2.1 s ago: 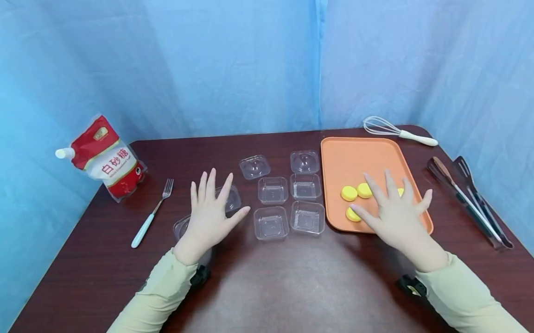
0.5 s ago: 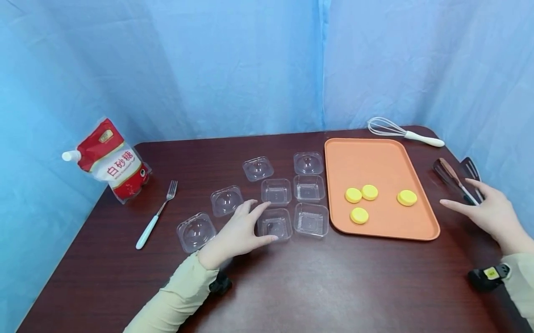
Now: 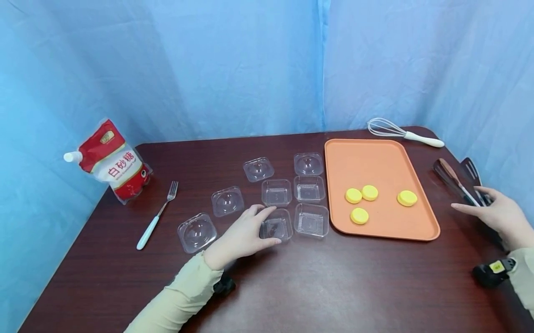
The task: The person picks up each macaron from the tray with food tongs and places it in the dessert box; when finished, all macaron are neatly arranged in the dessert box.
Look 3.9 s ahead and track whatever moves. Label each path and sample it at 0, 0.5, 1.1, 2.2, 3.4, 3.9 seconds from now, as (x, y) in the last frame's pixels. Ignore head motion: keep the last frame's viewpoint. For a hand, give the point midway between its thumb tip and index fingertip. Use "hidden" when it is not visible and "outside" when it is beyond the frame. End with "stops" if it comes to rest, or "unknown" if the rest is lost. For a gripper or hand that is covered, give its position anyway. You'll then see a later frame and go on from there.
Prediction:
metal food tongs: (477, 198) (478, 203) (468, 195) (429, 198) (411, 219) (414, 222)
right hand: (472, 195) (476, 200) (466, 192) (426, 199) (402, 220) (404, 223)

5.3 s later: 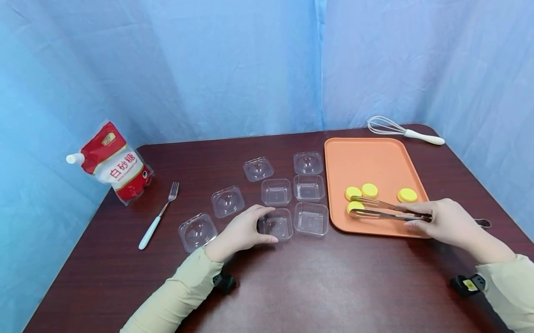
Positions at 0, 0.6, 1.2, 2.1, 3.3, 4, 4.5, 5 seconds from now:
metal food tongs: (409, 214) (400, 209) (377, 206) (343, 212) (328, 215) (328, 216) (332, 213) (345, 210)
yellow macaron: (355, 209) (349, 204) (324, 204) (294, 217) (282, 220) (276, 224) stops
right hand: (404, 215) (396, 211) (374, 208) (341, 211) (326, 215) (327, 214) (329, 213) (342, 210)

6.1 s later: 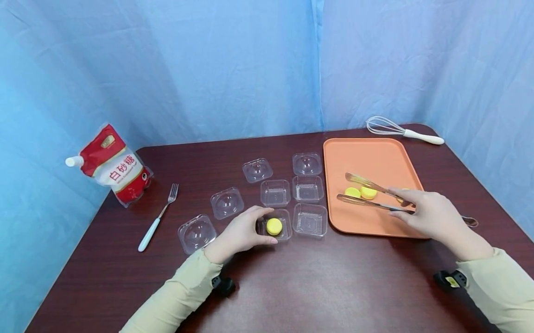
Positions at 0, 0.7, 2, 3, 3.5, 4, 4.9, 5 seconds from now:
metal food tongs: (401, 203) (402, 203) (401, 202) (400, 203) (400, 204) (399, 202) (391, 203) (389, 204)
yellow macaron: (352, 193) (352, 193) (352, 193) (351, 194) (350, 194) (349, 193) (338, 194) (336, 194)
left hand: (280, 225) (280, 224) (305, 217) (312, 222) stops
right hand: (391, 201) (392, 203) (392, 202) (391, 202) (391, 203) (390, 201) (383, 202) (381, 204)

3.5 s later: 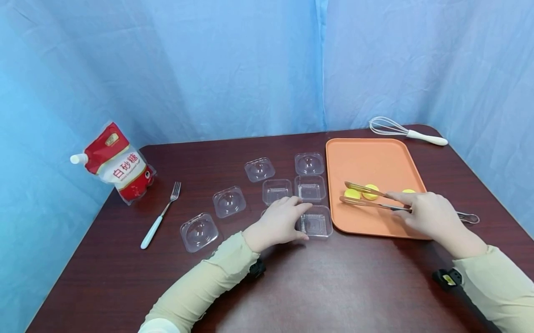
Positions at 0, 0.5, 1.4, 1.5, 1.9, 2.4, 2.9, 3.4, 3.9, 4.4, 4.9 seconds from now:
metal food tongs: (402, 204) (401, 203) (394, 203) (391, 204) (384, 209) (374, 217) (369, 220) (368, 220) (368, 219) (371, 219) (384, 211)
yellow macaron: (352, 194) (351, 193) (340, 194) (338, 195) (330, 202) (321, 213) (319, 218) stops
right hand: (394, 203) (392, 202) (385, 203) (383, 204) (376, 209) (367, 216) (362, 220) (360, 219) (361, 219) (363, 218) (374, 211)

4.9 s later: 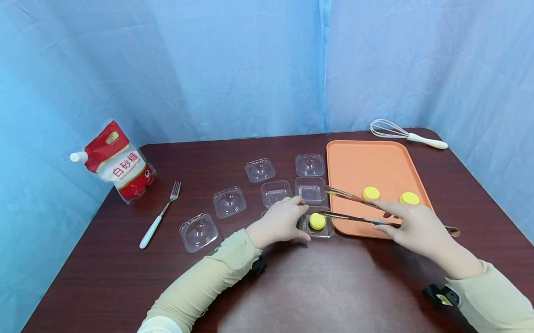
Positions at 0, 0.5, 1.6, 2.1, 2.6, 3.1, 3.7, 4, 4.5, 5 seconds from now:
metal food tongs: (385, 214) (399, 209) (421, 209) stops
left hand: (314, 221) (313, 221) (313, 221) (314, 221) (309, 209) (288, 195) (279, 195) stops
right hand: (374, 213) (390, 209) (410, 207) stops

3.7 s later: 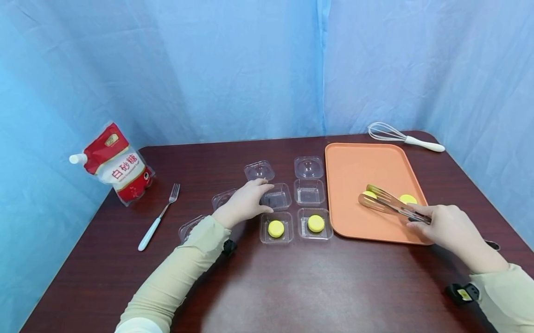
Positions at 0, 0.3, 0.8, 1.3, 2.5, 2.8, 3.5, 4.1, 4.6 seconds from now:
metal food tongs: (420, 216) (420, 216) (420, 216) (418, 215) (388, 208) (389, 208) (383, 201) (366, 199) (342, 197)
yellow macaron: (370, 197) (370, 197) (369, 197) (367, 196) (336, 194) (337, 194) (329, 188) (313, 185) (293, 189)
right hand: (409, 214) (410, 214) (410, 214) (409, 213) (379, 207) (381, 206) (374, 200) (358, 196) (337, 196)

